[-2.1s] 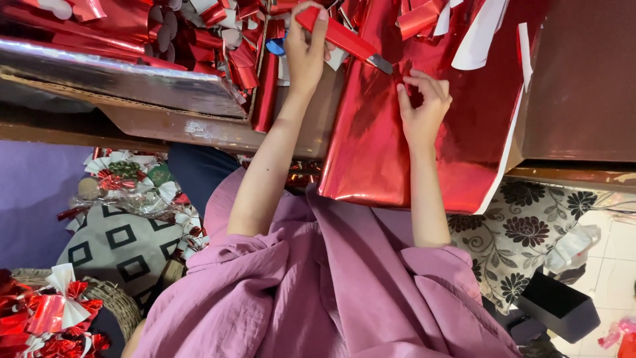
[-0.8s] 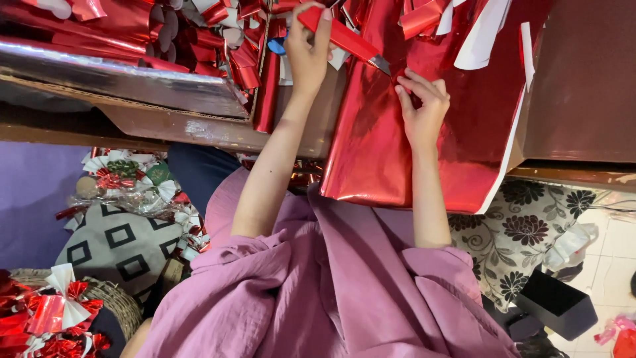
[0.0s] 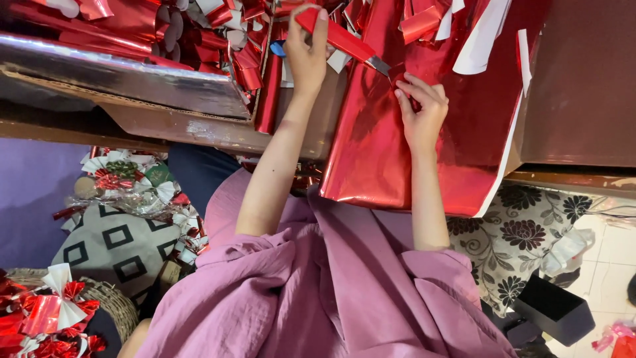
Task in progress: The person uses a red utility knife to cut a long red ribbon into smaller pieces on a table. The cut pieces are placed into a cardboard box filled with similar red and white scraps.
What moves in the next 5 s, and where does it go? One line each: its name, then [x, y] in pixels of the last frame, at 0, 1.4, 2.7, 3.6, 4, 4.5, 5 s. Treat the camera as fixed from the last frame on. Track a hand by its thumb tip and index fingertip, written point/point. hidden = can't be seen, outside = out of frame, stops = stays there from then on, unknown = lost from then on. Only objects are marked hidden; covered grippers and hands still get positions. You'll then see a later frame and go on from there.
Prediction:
left hand: [322, 18]/[321, 12] [334, 21]/[324, 11] [345, 29]/[335, 18] [340, 25]/[329, 17] [346, 28]/[332, 18] [336, 20]/[322, 9] [327, 18]/[315, 11]

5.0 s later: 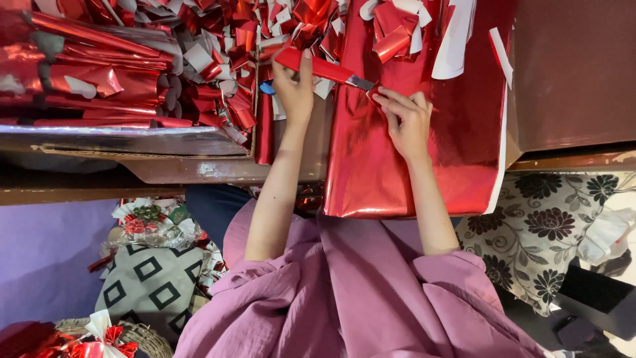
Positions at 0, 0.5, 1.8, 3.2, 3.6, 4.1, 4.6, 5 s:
red utility knife: [325, 70] [332, 70] [320, 55] [338, 61] [325, 58] stops
short red foil ribbon piece: [376, 93] [375, 94] [377, 92] [380, 85] stops
left hand: [305, 55]/[295, 50] [323, 61]/[310, 51] [300, 52]/[288, 53] [323, 57]/[317, 49] [304, 52]/[302, 48] [301, 52]/[297, 46] stops
right hand: [385, 105]/[373, 96] [383, 105]/[373, 97] [388, 106]/[374, 100] [390, 106]/[380, 98] [383, 108]/[388, 90] [379, 112]/[378, 84] [382, 112]/[380, 86] [387, 108]/[382, 92]

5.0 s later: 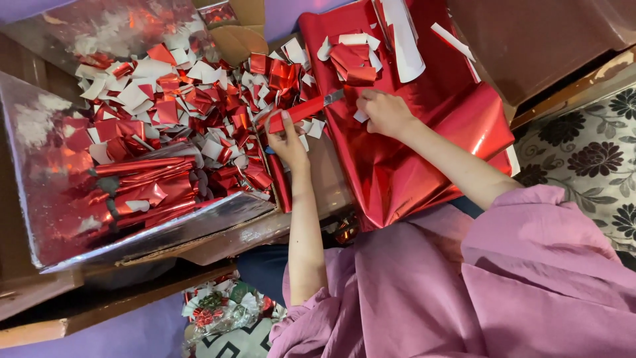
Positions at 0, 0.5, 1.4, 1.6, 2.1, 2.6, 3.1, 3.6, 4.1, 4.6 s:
red utility knife: [305, 109] [304, 112] [311, 110] [311, 110] [314, 110] [313, 109] [324, 112] [334, 113] stops
short red foil ribbon piece: [358, 107] [360, 105] [369, 81] [364, 74] [356, 76] stops
red foil ribbon strip with white backing: hidden hidden hidden hidden [407, 52] [419, 66] [376, 109] [381, 108] [380, 113] [381, 113]
left hand: [283, 113]/[280, 110] [283, 113]/[281, 111] [285, 112]/[289, 109] [285, 115]/[289, 110] [287, 114]/[294, 109] [284, 114]/[292, 109] [288, 114]/[297, 109] [302, 113]/[306, 108] [303, 114]/[306, 109] [308, 113]/[309, 109]
right hand: [376, 122]/[366, 112] [374, 122]/[363, 109] [384, 82]/[384, 74] [365, 56]/[368, 39] [408, 78]/[415, 59] [418, 80]/[431, 66] [382, 129]/[379, 114] [386, 124]/[389, 110] [390, 127]/[386, 117] [389, 127]/[386, 119]

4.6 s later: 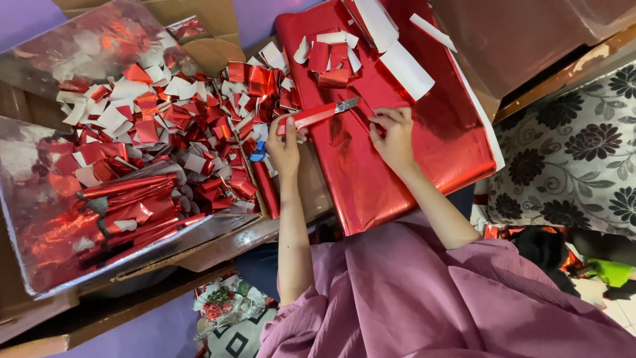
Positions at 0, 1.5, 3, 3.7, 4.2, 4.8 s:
red utility knife: [317, 115] [308, 118] [298, 118] stops
left hand: [289, 119]/[291, 114] [277, 121]/[281, 123] stops
right hand: [373, 126]/[369, 119] [376, 125]/[366, 120] [359, 117]/[353, 108] [362, 118]/[343, 96] [356, 107]/[345, 98] [367, 123]/[348, 105]

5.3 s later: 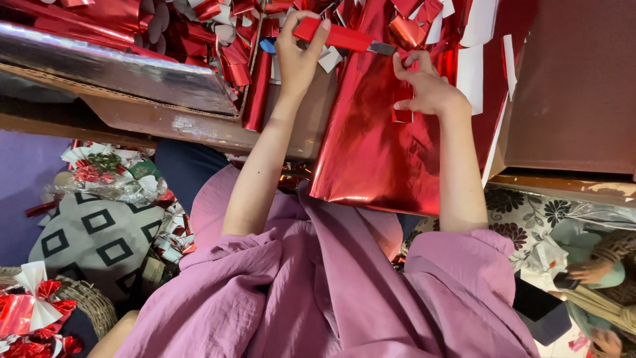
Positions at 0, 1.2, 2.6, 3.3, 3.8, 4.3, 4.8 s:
red utility knife: [344, 38] [336, 39] [326, 42] [325, 43] stops
left hand: [325, 24]/[319, 21] [311, 16]/[306, 35] [295, 18]/[310, 21] [294, 19]/[308, 25] [295, 19]/[310, 25] [291, 18]/[302, 35] [290, 17]/[298, 36]
right hand: [398, 108]/[390, 64] [400, 92]/[404, 83] [388, 92]/[390, 73] [382, 95]/[384, 82] [380, 95]/[378, 84] [389, 93]/[385, 86] [388, 95]/[385, 92]

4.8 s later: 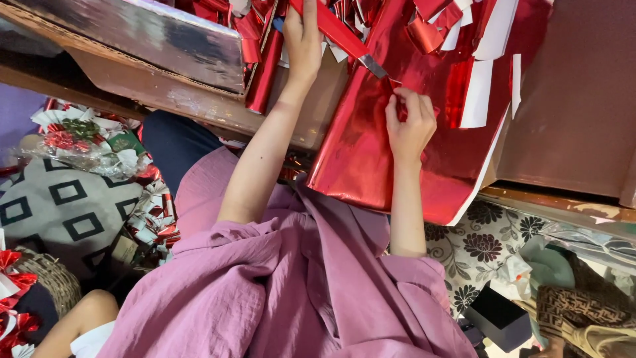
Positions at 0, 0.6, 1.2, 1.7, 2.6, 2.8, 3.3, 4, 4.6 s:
red utility knife: [338, 34] [339, 34] [339, 34] [339, 33] [339, 34] [339, 35] [339, 39] [341, 39] [352, 40]
left hand: [310, 1]/[314, 22] [306, 1]/[323, 8] [308, 1]/[319, 15] [307, 1]/[316, 18] [306, 3]/[317, 19] [308, 2]/[315, 19] outside/[323, 16] outside/[329, 16] [344, 10]/[343, 8]
right hand: [397, 96]/[396, 92] [390, 94]/[389, 92] [390, 95]/[388, 92] [387, 95]/[386, 100] [388, 98]/[387, 81] [391, 97]/[386, 81] [386, 92]/[394, 77] [388, 91]/[397, 76] [394, 90]/[407, 83]

